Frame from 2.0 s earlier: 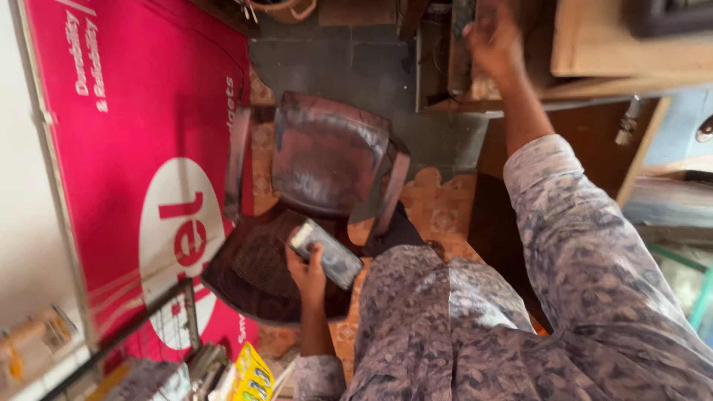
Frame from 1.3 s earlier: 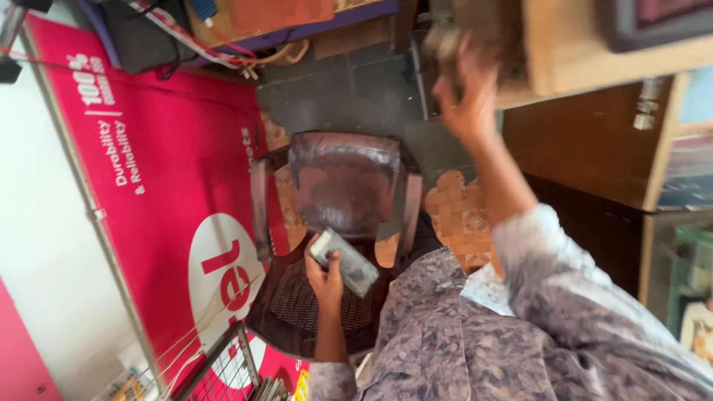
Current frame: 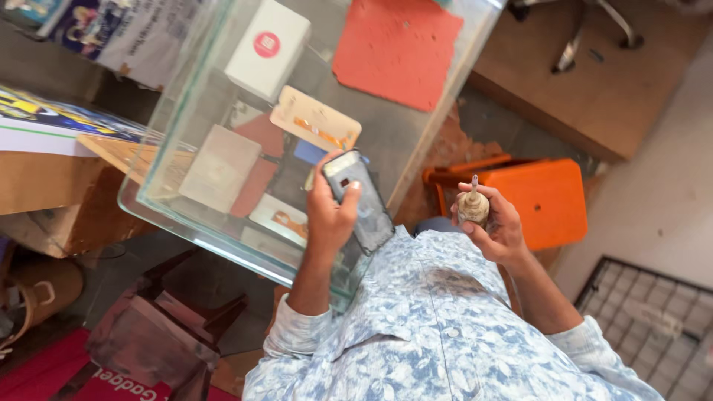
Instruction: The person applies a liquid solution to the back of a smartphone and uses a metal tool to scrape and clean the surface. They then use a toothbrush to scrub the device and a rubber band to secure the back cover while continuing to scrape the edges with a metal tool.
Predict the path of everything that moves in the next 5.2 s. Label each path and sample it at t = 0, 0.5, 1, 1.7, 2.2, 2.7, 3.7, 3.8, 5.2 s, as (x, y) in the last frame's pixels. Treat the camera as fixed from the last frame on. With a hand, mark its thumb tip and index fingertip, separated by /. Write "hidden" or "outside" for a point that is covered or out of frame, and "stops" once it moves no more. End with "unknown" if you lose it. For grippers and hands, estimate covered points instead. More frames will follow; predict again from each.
smartphone frame: (359, 202) (421, 172) (420, 175) (427, 172) (427, 172) (427, 172) (402, 167) (403, 164) (417, 165)
small dirty squeeze bottle with nozzle: (472, 206) (477, 124) (441, 127) (440, 121) (441, 125) (444, 124) (504, 137) (500, 137) outside
left hand: (354, 184)/(341, 154) (410, 155)/(390, 136) (404, 166)/(380, 157) (413, 162)/(390, 154) (413, 162)/(388, 154) (411, 163)/(387, 155) (392, 162)/(364, 156) (393, 159)/(365, 154) (403, 159)/(379, 151)
right hand: (462, 224)/(464, 187) (474, 143)/(468, 114) (446, 145)/(428, 120) (449, 139)/(433, 114) (449, 141)/(434, 116) (451, 140)/(437, 117) (520, 155)/(499, 133) (515, 156)/(497, 132) outside

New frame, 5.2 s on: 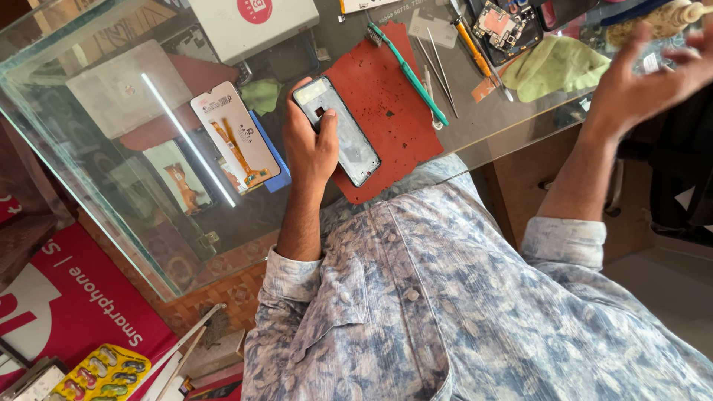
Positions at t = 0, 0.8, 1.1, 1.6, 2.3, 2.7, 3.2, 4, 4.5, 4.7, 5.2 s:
smartphone frame: (338, 130) (340, 139) (341, 139) (347, 140) stops
metal tweezers: (438, 71) (401, 77) (390, 79) (357, 95) (348, 100) (350, 100) (352, 100) (350, 101) (352, 96) stops
left hand: (328, 112)/(311, 81) (332, 117)/(315, 86) (333, 118)/(315, 85) (338, 122)/(318, 78) (339, 121)/(325, 79) (339, 120)/(325, 78) (339, 123)/(323, 78) (339, 121)/(317, 74) stops
right hand: (640, 35)/(699, 33) (436, 60)/(441, 59) (401, 92)/(403, 86) (367, 104)/(348, 88) (360, 112)/(337, 94) (362, 113)/(338, 93) (362, 112)/(339, 93) (360, 114)/(338, 93) (363, 112)/(343, 87) stops

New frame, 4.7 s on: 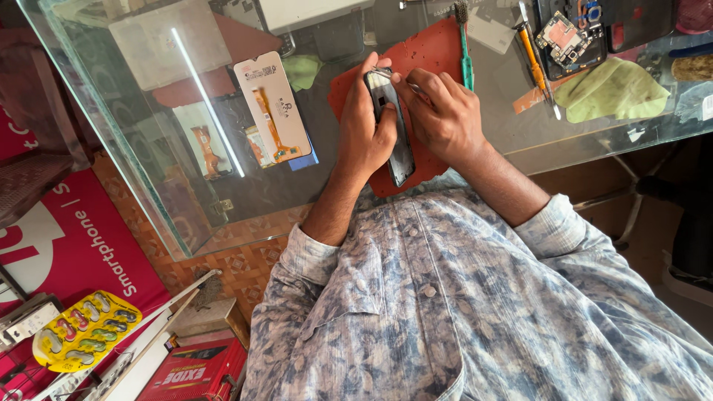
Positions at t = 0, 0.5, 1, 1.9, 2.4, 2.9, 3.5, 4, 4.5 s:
metal tweezers: (407, 84) (407, 83) (408, 84) (440, 116) (421, 103) (422, 105) (426, 112) (436, 135) (460, 154)
left hand: (385, 108)/(372, 55) (386, 107)/(372, 56) (385, 107)/(372, 56) (386, 104)/(381, 65) (364, 87)/(375, 61) (366, 86)/(378, 62) (368, 83)/(379, 63) (367, 84)/(380, 62) (375, 92)/(378, 63)
right hand: (411, 102)/(397, 74) (413, 100)/(400, 72) (417, 103)/(402, 75) (427, 107)/(432, 88) (403, 88)/(404, 83) (405, 90)/(404, 82) (409, 100)/(407, 92) (418, 124)/(421, 120) (444, 139)/(445, 140)

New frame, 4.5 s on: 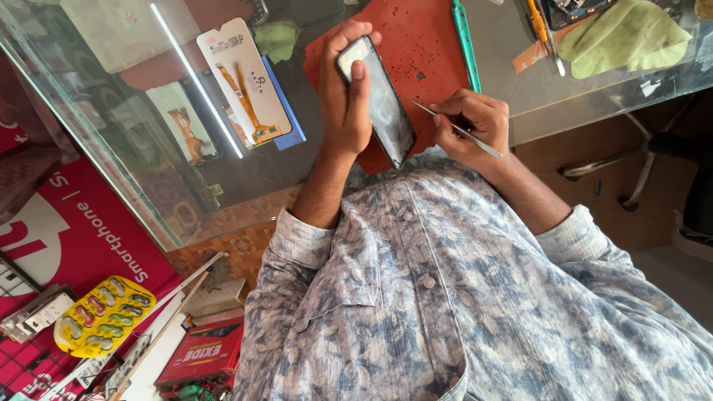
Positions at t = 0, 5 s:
metal tweezers: (458, 129) (430, 122)
right hand: (440, 114)/(441, 115) (414, 107)/(416, 104)

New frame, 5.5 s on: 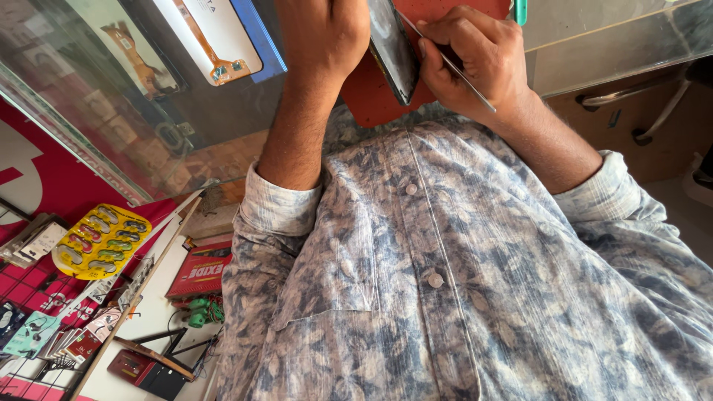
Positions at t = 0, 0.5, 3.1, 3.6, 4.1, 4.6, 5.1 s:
smartphone frame: hidden (389, 45) hidden (371, 24) (357, 75) (359, 76) (363, 77)
metal tweezers: (449, 63) (442, 58) (436, 16) (489, 111) (465, 56) stops
right hand: (428, 39)/(433, 38) (421, 32)/(424, 28) outside (458, 96)/(466, 93) (437, 29)/(446, 26) (440, 34)/(447, 31) (435, 35)/(445, 30)

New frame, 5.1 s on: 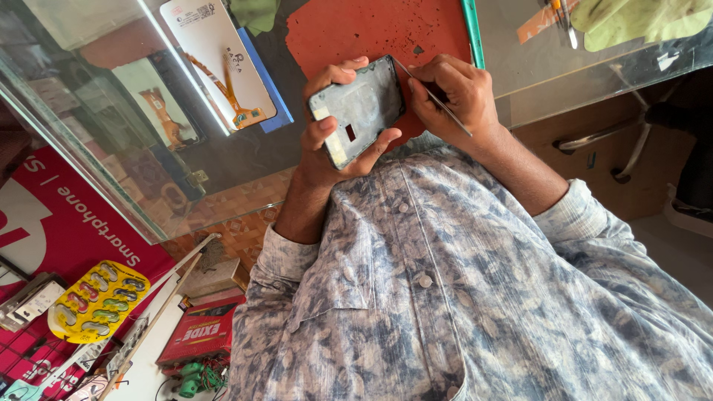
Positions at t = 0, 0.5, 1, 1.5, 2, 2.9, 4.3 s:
smartphone frame: (358, 109) (354, 107) (351, 103) (327, 48) (329, 53) (328, 54) (362, 90)
metal tweezers: (435, 99) (436, 99) (433, 100) (427, 93) (428, 92) (438, 74) (441, 46)
left hand: (400, 140)/(339, 122) (395, 136)/(321, 111) (391, 131)/(310, 99) (338, 66)/outside (333, 65)/(337, 20) (347, 75)/(289, 4) (369, 136)/(343, 99)
right hand: (413, 84)/(420, 79) (410, 79)/(419, 76) (407, 82)/(411, 76) (397, 72)/(403, 65) (401, 66)/(412, 68) (416, 54)/(421, 50) (402, 44)/(403, 27)

